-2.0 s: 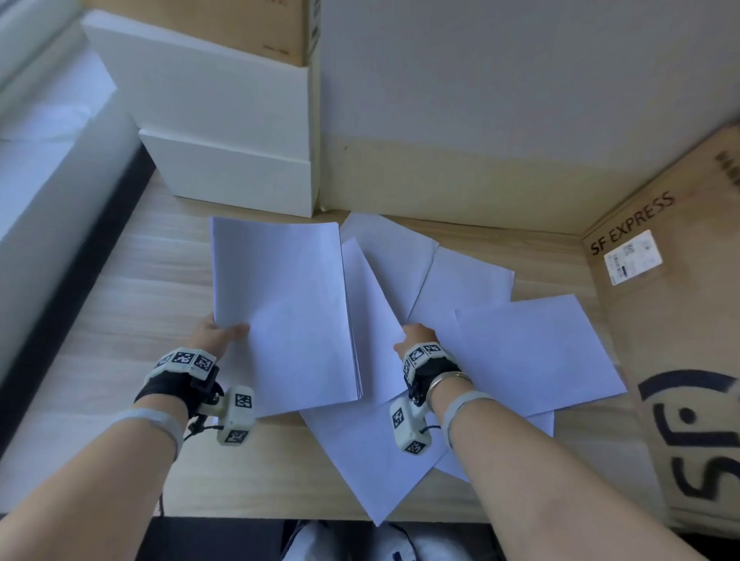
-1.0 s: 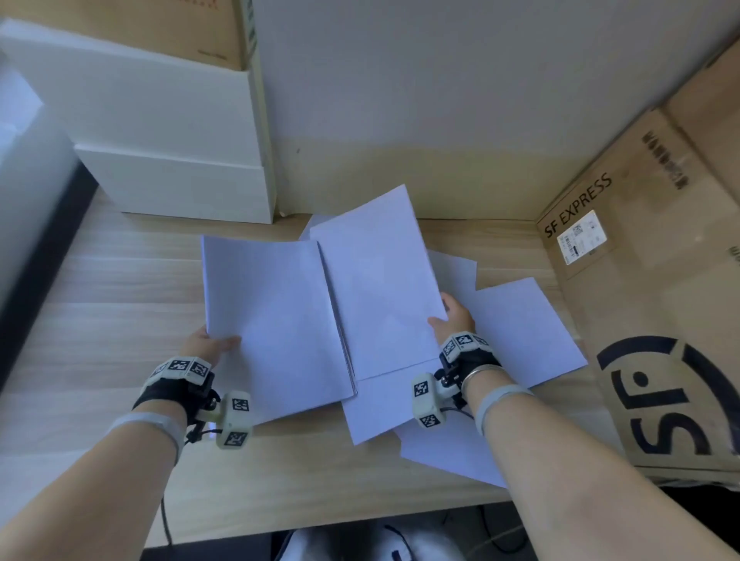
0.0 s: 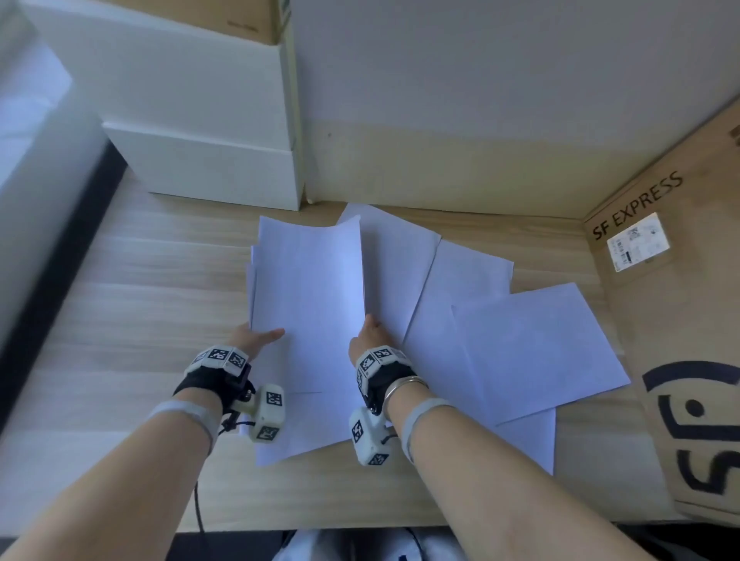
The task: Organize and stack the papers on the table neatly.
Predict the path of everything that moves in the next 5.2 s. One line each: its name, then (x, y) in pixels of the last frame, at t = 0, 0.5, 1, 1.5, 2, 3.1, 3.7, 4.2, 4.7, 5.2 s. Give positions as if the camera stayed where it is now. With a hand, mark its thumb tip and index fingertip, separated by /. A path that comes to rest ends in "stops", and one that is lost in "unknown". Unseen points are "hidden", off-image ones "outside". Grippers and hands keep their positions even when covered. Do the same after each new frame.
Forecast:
stack of white paper: (305, 338) (301, 326) (332, 318) (365, 327) (360, 334) (354, 344) (342, 339) (351, 337) (347, 348) (345, 348)
white paper sheet: (395, 268) (394, 260) (442, 277) (525, 330) (528, 338) hidden hidden hidden hidden hidden
white paper sheet: (541, 350) (541, 350) (541, 350) (541, 350) (604, 335) hidden hidden hidden hidden hidden
white paper sheet: (458, 295) (458, 295) (458, 295) (458, 295) (458, 295) (458, 295) (471, 316) (503, 381) (504, 386) (510, 313)
left hand: (283, 331)/(259, 334) (266, 326)/(258, 322) (299, 318)/(287, 313) (334, 321)/(322, 316) (326, 328)/(317, 324) (330, 335)/(311, 325) (310, 329)/(294, 324) (318, 327)/(305, 322) (315, 335)/(302, 329) (313, 336)/(298, 327)
right hand: (361, 335)/(368, 323) (382, 318)/(409, 291) (459, 320)/(463, 320) (506, 390)/(508, 384) (544, 384)/(557, 371) (425, 336)/(418, 335) (469, 349)/(512, 318) (516, 409)/(513, 410) (540, 405)/(548, 396) (554, 346)/(548, 326)

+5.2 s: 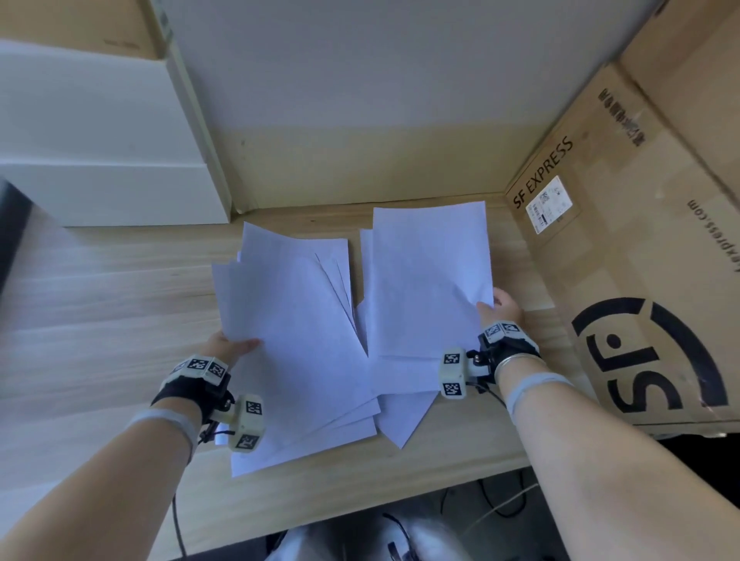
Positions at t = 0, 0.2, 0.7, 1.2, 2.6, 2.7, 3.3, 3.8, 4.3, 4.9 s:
stack of white paper: (296, 349) (287, 353) (293, 349) (296, 340) (305, 342) (302, 345) (324, 334) (337, 189) (332, 217) (333, 222)
white paper sheet: (430, 283) (375, 285) (284, 320) hidden hidden hidden hidden hidden hidden hidden
white paper sheet: (402, 414) (402, 414) (402, 414) (414, 322) (422, 267) (394, 283) hidden hidden hidden hidden
left hand: (260, 343)/(246, 338) (254, 347)/(246, 340) (262, 343)/(246, 337) (256, 339)/(244, 331) (262, 340)/(254, 330) (262, 338)/(255, 330) (293, 331)/(277, 330) (307, 240)/(295, 237) (306, 214)/(279, 187) (263, 139)/(261, 147)
right hand: (485, 309)/(480, 292) (437, 300)/(431, 287) (348, 329)/(345, 320) (388, 353)/(408, 311) (464, 266)/(463, 269) (438, 276)/(437, 276) (356, 313)/(382, 291) (392, 224)/(397, 217) (375, 211)/(385, 196) (370, 204)/(378, 191)

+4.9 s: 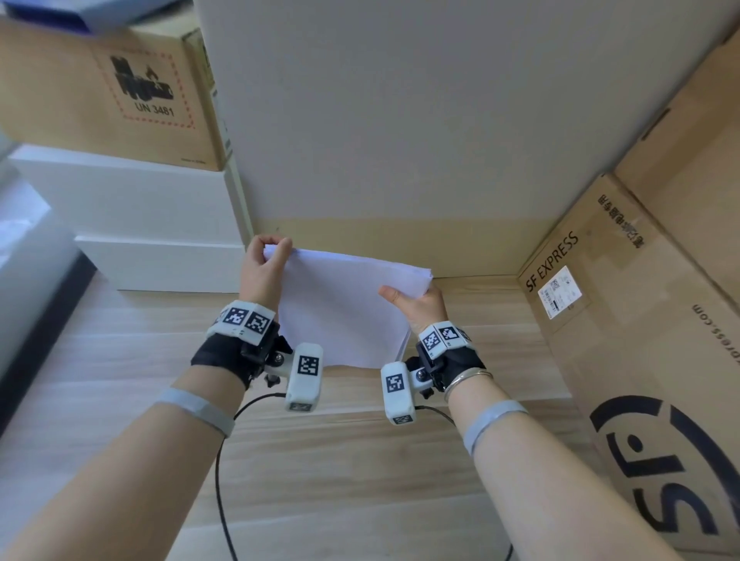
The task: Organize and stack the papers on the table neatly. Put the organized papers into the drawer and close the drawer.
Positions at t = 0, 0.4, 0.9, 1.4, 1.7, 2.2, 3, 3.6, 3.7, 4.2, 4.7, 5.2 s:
stack of white paper: (345, 308) (344, 312) (355, 297) (365, 313) (375, 297) (369, 329) (359, 327) (385, 300) (381, 315) (379, 310) (323, 383) (201, 497)
left hand: (290, 239)/(289, 244) (295, 305)/(297, 299) (321, 275)/(315, 278) (316, 342)/(300, 321) (325, 326)/(311, 311) (316, 351)/(305, 335) (328, 303)/(322, 294) (346, 322)/(347, 313) (353, 337)/(353, 324) (352, 335)/(343, 322) (297, 404)/(285, 394) (160, 546)/(147, 535)
right hand: (380, 291)/(388, 279) (391, 289)/(399, 285) (386, 275)/(393, 275) (429, 319)/(431, 316) (416, 340)/(428, 330) (413, 361)/(424, 358) (408, 294)/(411, 304) (418, 304)/(429, 297) (411, 320)/(423, 314) (406, 323)/(420, 324) (352, 380)/(363, 380) (231, 485)/(259, 469)

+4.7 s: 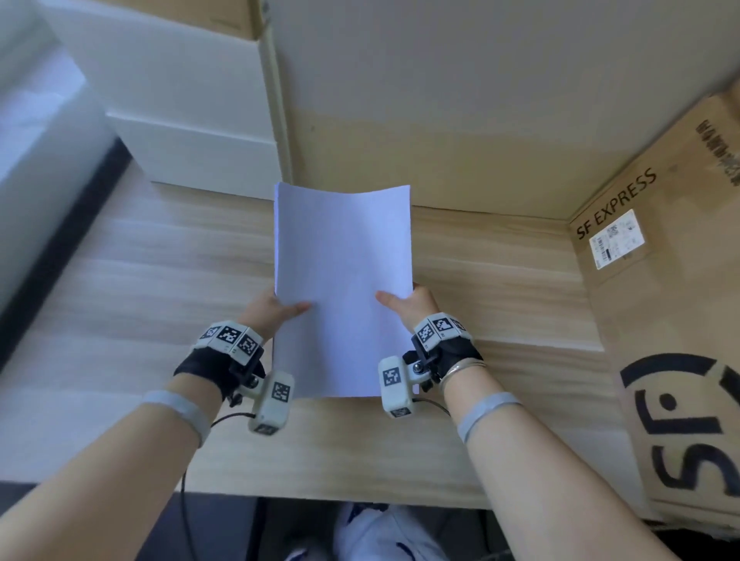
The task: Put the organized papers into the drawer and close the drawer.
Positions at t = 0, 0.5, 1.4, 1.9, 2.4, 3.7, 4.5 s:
stack of white paper: (343, 291) (212, 381) outside outside (161, 550) (161, 555) outside
left hand: (316, 305)/(305, 297) (179, 407)/(169, 400) outside outside (138, 556)/(139, 542) outside/(105, 552) outside
right hand: (374, 291)/(385, 296) (247, 369)/(274, 363) outside outside (209, 539)/(243, 547) (223, 538)/(213, 529) (144, 482)/(138, 491)

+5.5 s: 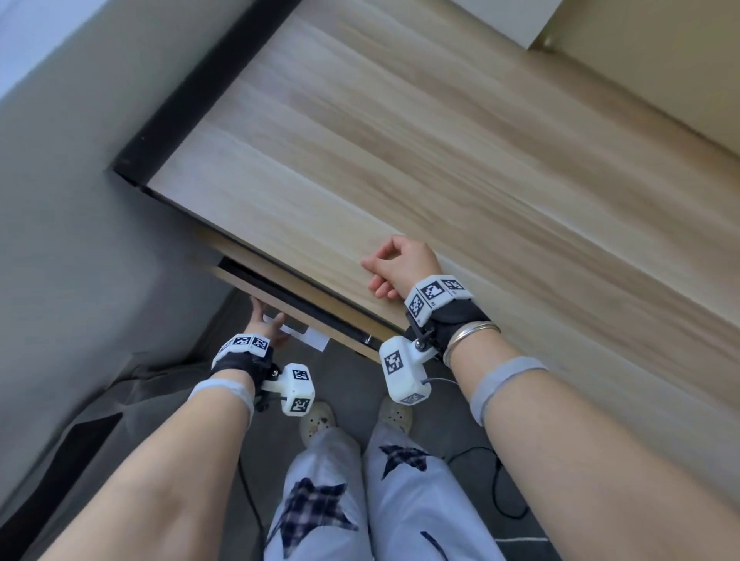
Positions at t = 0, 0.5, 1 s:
left hand: (285, 317)/(249, 292) (313, 296)/(297, 281) (314, 313)/(294, 285)

